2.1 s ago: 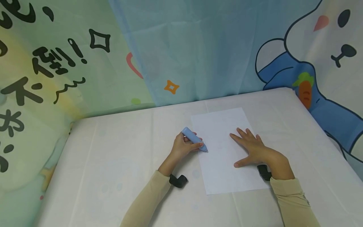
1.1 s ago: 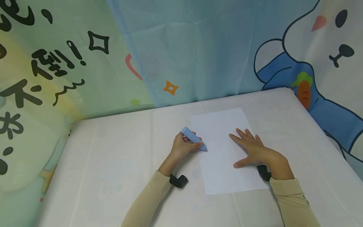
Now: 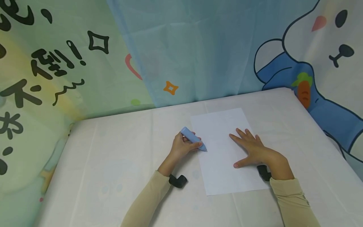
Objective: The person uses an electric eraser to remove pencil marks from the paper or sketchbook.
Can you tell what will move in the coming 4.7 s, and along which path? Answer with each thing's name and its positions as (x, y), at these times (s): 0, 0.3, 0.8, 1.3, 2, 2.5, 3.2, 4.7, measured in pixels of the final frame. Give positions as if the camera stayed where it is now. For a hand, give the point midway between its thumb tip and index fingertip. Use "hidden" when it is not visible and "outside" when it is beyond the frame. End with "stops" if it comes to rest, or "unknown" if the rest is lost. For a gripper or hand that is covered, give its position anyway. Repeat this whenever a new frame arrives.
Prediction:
light blue electric eraser: (193, 138) (193, 137) (192, 136) (192, 135) (192, 134) (191, 133) (191, 132) (191, 129)
left hand: (209, 137) (209, 136) (208, 135) (207, 134) (207, 133) (206, 132) (206, 131) (206, 127)

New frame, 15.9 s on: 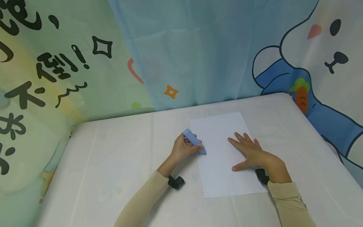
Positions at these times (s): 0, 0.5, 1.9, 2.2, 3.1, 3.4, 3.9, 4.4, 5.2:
left hand: (210, 140) (209, 140) (210, 141) (210, 140) (207, 135) stops

